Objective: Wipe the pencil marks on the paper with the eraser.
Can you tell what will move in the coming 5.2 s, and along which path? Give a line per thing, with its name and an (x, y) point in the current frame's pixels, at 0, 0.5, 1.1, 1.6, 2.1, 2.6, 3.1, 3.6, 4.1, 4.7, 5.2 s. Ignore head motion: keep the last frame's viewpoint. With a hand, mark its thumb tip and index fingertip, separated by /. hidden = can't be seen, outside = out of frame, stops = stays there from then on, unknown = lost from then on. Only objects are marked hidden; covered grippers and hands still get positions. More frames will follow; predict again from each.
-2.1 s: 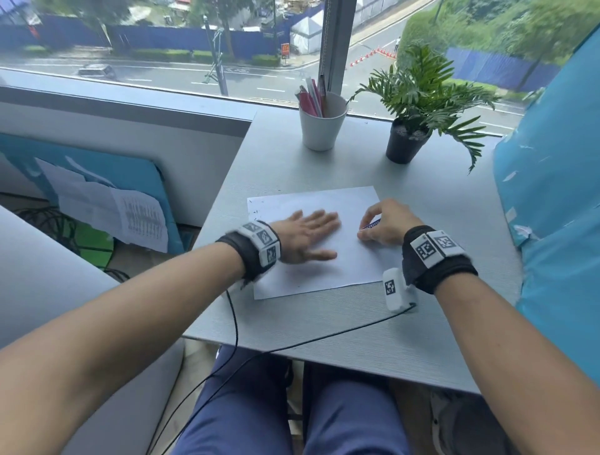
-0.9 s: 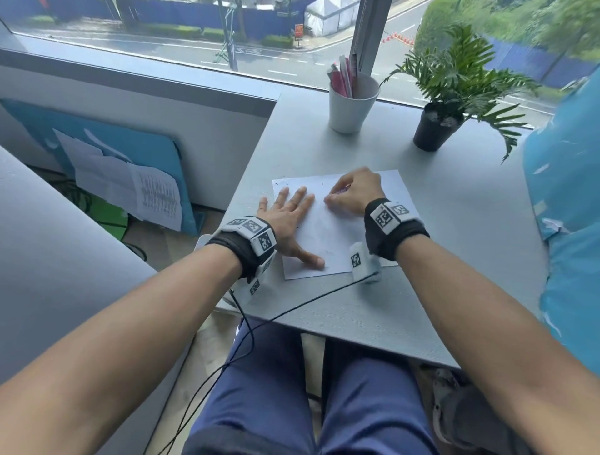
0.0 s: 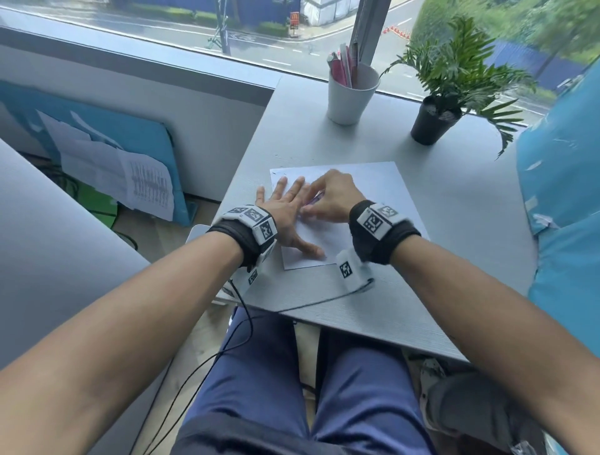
eraser with blue sleeve: (315, 198) (331, 192) (321, 212) (323, 215) (325, 215) (326, 215) (328, 220) (332, 221) (339, 221) (391, 211) (395, 211)
left hand: (324, 256)/(308, 183) (323, 257)/(313, 186) (322, 259)/(317, 188) (324, 260)/(317, 188) (326, 258)/(317, 186) (326, 261)/(327, 194) (326, 262)/(327, 193) (326, 263)/(327, 192) (325, 265)/(327, 194) (325, 261)/(323, 194) (351, 300)/(363, 246)
right hand: (306, 208)/(308, 203) (318, 206)/(321, 199) (314, 222)/(314, 215) (315, 226)/(316, 220) (319, 226)/(319, 220) (320, 229)/(321, 222) (321, 231)/(322, 225) (323, 232)/(324, 224) (329, 233)/(330, 227) (370, 225)/(375, 222) (372, 226)/(377, 221)

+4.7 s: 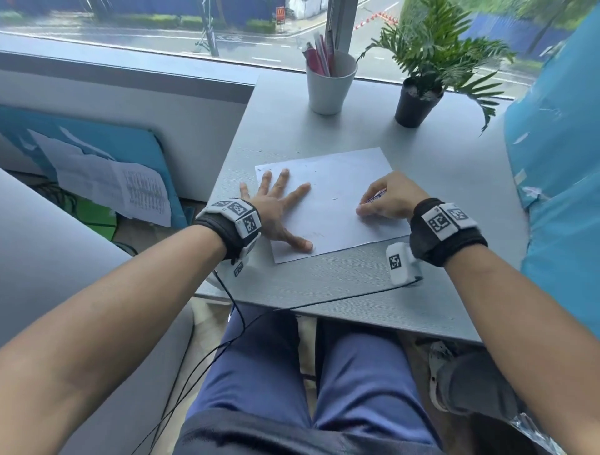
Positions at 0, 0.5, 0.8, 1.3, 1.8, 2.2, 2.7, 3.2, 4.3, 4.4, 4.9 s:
eraser with blue sleeve: (376, 196) (380, 196) (379, 196) (384, 199) (380, 199) (366, 205) (355, 209) (362, 206) (352, 210) (333, 236) (364, 192)
left hand: (312, 251)/(308, 185) (339, 287)/(349, 234) (304, 224)/(293, 179) (311, 200)/(304, 167) (308, 257)/(326, 201) (327, 258)/(329, 209) (320, 268)/(343, 200) (320, 270)/(344, 201) (320, 272)/(340, 202) stops
right hand: (357, 212)/(361, 208) (358, 213)/(363, 208) (358, 213)/(363, 208) (362, 216)/(367, 212) (365, 212)/(367, 209) (356, 212)/(353, 210) (348, 215)/(345, 215) (348, 216)/(347, 213) (341, 218)/(340, 217) (328, 238)/(327, 237) (351, 200)/(353, 198)

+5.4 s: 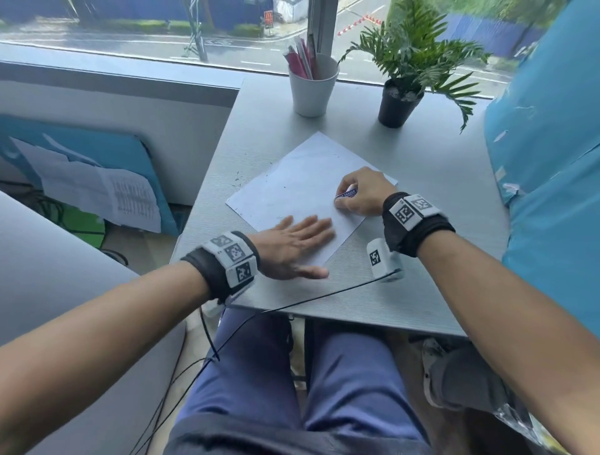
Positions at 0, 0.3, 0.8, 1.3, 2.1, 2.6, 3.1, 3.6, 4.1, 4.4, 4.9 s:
eraser with blue sleeve: (348, 193) (348, 193) (327, 216) (337, 191) (299, 229) (298, 228) (296, 221) (302, 216) (347, 195) stops
left hand: (328, 275)/(335, 230) (303, 253)/(300, 198) (295, 269)/(325, 192) (294, 269)/(324, 193) (297, 269)/(310, 185) (299, 269)/(309, 184) (298, 271)/(309, 185) (299, 271)/(309, 185) (298, 245)/(303, 192) (318, 290)/(331, 245) (317, 259)/(322, 218)
right hand: (338, 202)/(338, 200) (336, 202)/(338, 200) (322, 222)/(320, 219) (331, 199)/(330, 199) (295, 234)/(297, 234) (295, 232)/(295, 230) (290, 227)/(290, 223) (295, 224)/(294, 220) (331, 206)/(336, 203) (331, 208)/(334, 203) (331, 211)/(335, 207)

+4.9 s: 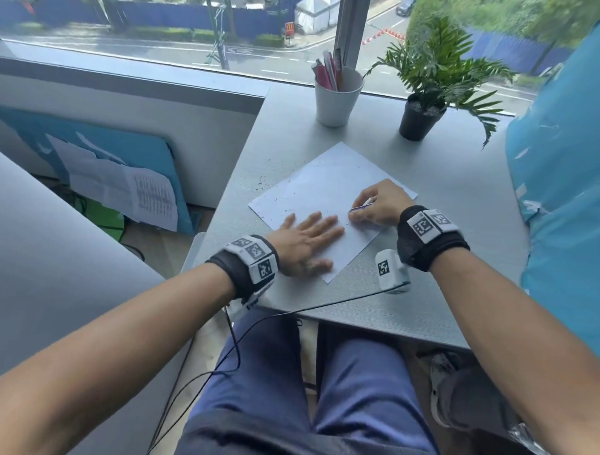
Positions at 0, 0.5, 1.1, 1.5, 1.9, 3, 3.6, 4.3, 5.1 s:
white sheet of paper: (335, 206) (335, 206) (332, 206) (329, 202) (328, 202) (324, 199) (322, 198) stops
eraser with blue sleeve: (364, 205) (330, 231) (334, 197) (335, 194) (326, 211) (327, 224) (349, 203) (352, 211) (333, 203)
left hand: (335, 265)/(341, 225) (318, 266)/(317, 197) (309, 246)/(306, 193) (303, 246)/(314, 197) (302, 249)/(317, 190) (317, 259)/(329, 201) (321, 258)/(331, 197) (321, 258)/(332, 198) (311, 265)/(319, 195)
right hand: (349, 219)/(353, 215) (323, 239)/(321, 236) (327, 211)/(326, 204) (327, 205)/(327, 200) (319, 221)/(319, 217) (319, 231)/(320, 224) (331, 219)/(335, 215) (339, 225)/(340, 222) (318, 215)/(323, 212)

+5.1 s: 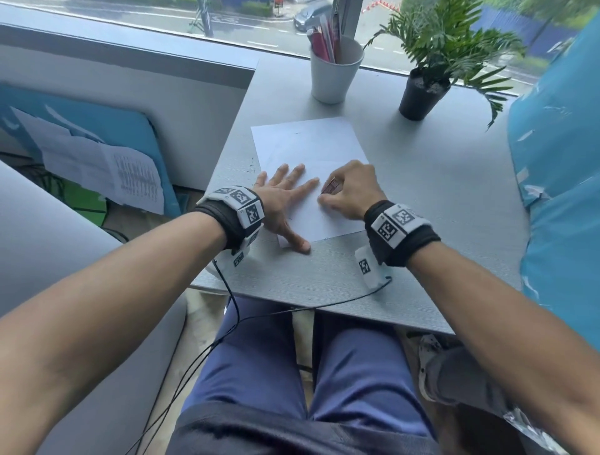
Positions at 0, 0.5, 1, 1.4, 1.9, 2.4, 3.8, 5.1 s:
eraser with blue sleeve: (332, 187) (330, 182) (323, 184) (317, 191) (358, 175) (355, 175) (302, 183) (299, 181)
left hand: (308, 252)/(316, 178) (309, 253)/(315, 176) (309, 253)/(314, 177) (309, 254)/(315, 177) (302, 234)/(296, 180) (313, 249)/(303, 202) (297, 246)/(286, 176) (296, 248)/(286, 176)
right hand: (315, 200)/(321, 196) (314, 198)/(320, 195) (311, 199)/(317, 197) (303, 206)/(309, 202) (343, 190)/(349, 187) (341, 190)/(348, 187) (291, 201)/(294, 195) (288, 201)/(296, 192)

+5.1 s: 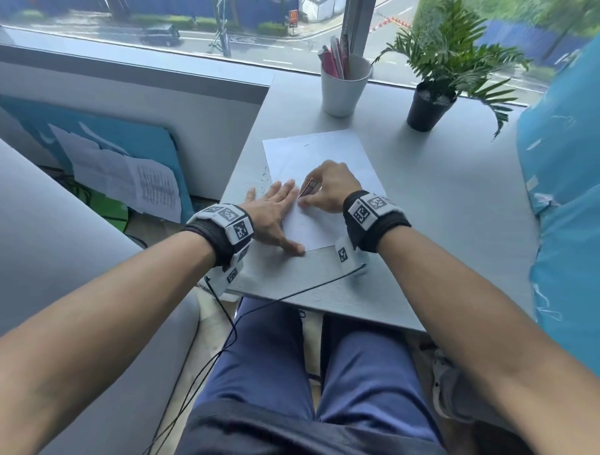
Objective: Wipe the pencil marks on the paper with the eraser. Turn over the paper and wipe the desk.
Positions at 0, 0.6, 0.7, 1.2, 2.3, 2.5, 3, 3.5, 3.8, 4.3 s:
white sheet of paper: (323, 188) (323, 188) (323, 188) (323, 188) (323, 188) (323, 188) (326, 191) (327, 187) (314, 190) (302, 188)
eraser with blue sleeve: (308, 189) (366, 195) (363, 194) (364, 194) (322, 214) (330, 195) (353, 204) (344, 203) (328, 203) (316, 205)
left hand: (306, 252)/(297, 185) (290, 256)/(276, 198) (302, 259)/(283, 200) (304, 261)/(274, 214) (317, 250)/(316, 193) (316, 248)/(315, 191) (315, 194)/(303, 201) (282, 157)/(289, 161) (273, 159)/(253, 134) (260, 144)/(243, 119)
right hand: (298, 207)/(305, 199) (351, 210)/(361, 207) (350, 208)/(359, 205) (349, 209)/(358, 204) (313, 230)/(322, 220) (319, 209)/(326, 201) (342, 219)/(352, 214) (340, 216)/(348, 212) (329, 218)/(333, 213) (316, 217)/(318, 211)

